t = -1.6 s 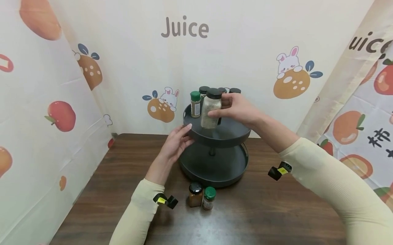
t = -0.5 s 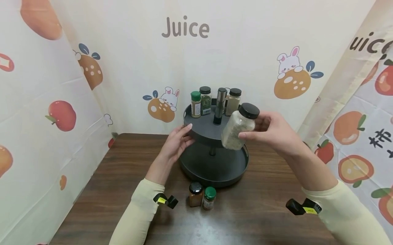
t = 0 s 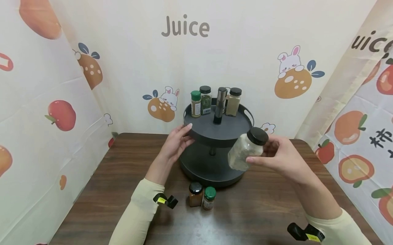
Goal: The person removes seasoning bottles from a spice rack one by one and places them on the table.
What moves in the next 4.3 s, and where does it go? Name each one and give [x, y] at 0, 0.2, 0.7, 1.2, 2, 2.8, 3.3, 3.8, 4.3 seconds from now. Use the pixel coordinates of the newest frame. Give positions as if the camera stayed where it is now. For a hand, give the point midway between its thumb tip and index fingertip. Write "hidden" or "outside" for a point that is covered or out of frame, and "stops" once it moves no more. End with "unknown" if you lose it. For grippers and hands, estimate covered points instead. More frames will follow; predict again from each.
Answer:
large black-lidded jar of white powder: [247, 150] [248, 157] [246, 170] [241, 176] [234, 187] [226, 193] [225, 196] stops
left hand: [192, 124] [192, 124] [192, 124] [192, 123] [192, 122] [192, 122] [191, 123] [191, 123] [200, 130]
right hand: [250, 154] [250, 162] [248, 174] [244, 180] [235, 189] [225, 195] [223, 198] stops

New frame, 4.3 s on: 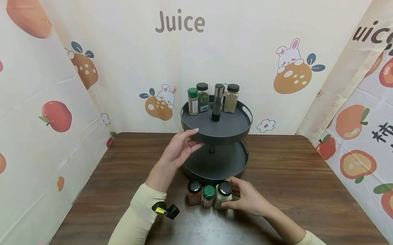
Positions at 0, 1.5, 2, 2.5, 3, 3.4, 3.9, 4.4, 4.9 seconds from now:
green-capped bottle with black-lettered white label: hidden [228, 100] [228, 100] [230, 100] [235, 104] [235, 104] [236, 104] [238, 104] [241, 103]
black-lidded square jar of tan powder: [232, 99] [239, 104] [239, 104] [241, 105] [244, 111] [244, 112] [244, 112] [243, 115] [238, 119]
black-lidded jar of green herbs: [203, 97] [211, 96] [211, 96] [213, 96] [226, 97] [226, 96] [226, 96] [231, 98] [239, 96]
green-capped bottle of beige seasoning: [193, 101] [201, 97] [201, 97] [204, 96] [212, 95] [213, 95] [213, 95] [223, 94] [230, 97]
left hand: [198, 128] [191, 126] [203, 130] [200, 129] [190, 123] [194, 125] [204, 131] [196, 127] [188, 122]

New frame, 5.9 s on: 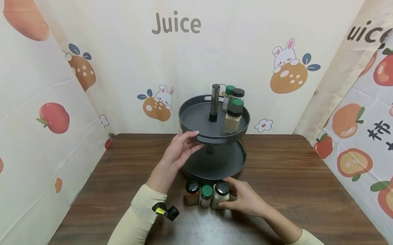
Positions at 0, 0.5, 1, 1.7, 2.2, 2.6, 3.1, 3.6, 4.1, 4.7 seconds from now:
green-capped bottle with black-lettered white label: [236, 103] [233, 115] [230, 120] [227, 120] [216, 122] stops
black-lidded square jar of tan powder: [233, 120] [223, 122] [218, 123] [214, 122] [202, 121] stops
black-lidded jar of green herbs: [238, 96] [241, 107] [240, 112] [240, 113] [234, 117] stops
green-capped bottle of beige seasoning: [228, 97] [236, 96] [240, 96] [242, 97] [245, 106] stops
left hand: [196, 129] [187, 124] [189, 125] [194, 129] [185, 124] stops

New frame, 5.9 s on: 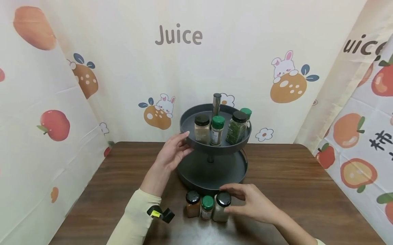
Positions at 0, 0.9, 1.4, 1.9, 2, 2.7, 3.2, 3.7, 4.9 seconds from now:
green-capped bottle with black-lettered white label: [217, 130] [217, 130] [217, 130] [217, 130] [217, 130] [216, 128] [216, 127] [217, 128] [229, 133]
right hand: [224, 200] [242, 150] [227, 133] [222, 128] [221, 127] [216, 121] [214, 121] [215, 123] [228, 125]

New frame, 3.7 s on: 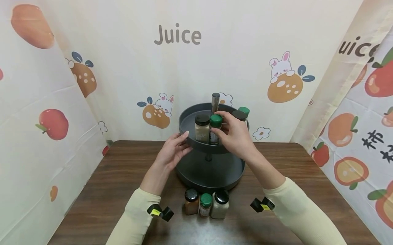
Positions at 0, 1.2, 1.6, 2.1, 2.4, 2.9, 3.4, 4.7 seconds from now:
green-capped bottle with black-lettered white label: [215, 128] [227, 132] [236, 152] [245, 174] [244, 182] [244, 193] [239, 201] [238, 200]
right hand: [213, 122] [226, 125] [237, 146] [245, 170] [244, 179] [243, 190] [239, 199] [241, 188]

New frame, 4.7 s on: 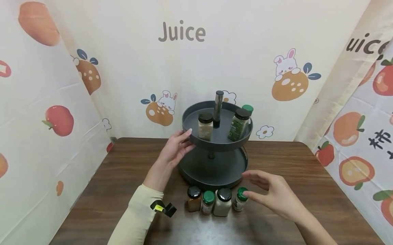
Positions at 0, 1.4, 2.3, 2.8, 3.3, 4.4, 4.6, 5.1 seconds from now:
black-lidded square jar of tan powder: [206, 127] [206, 127] [206, 127] [206, 125] [206, 125] [211, 118] [212, 115] [217, 115]
right hand: [244, 186] [232, 158] [216, 132] [207, 123] [201, 126] [206, 117] [207, 115] [211, 116]

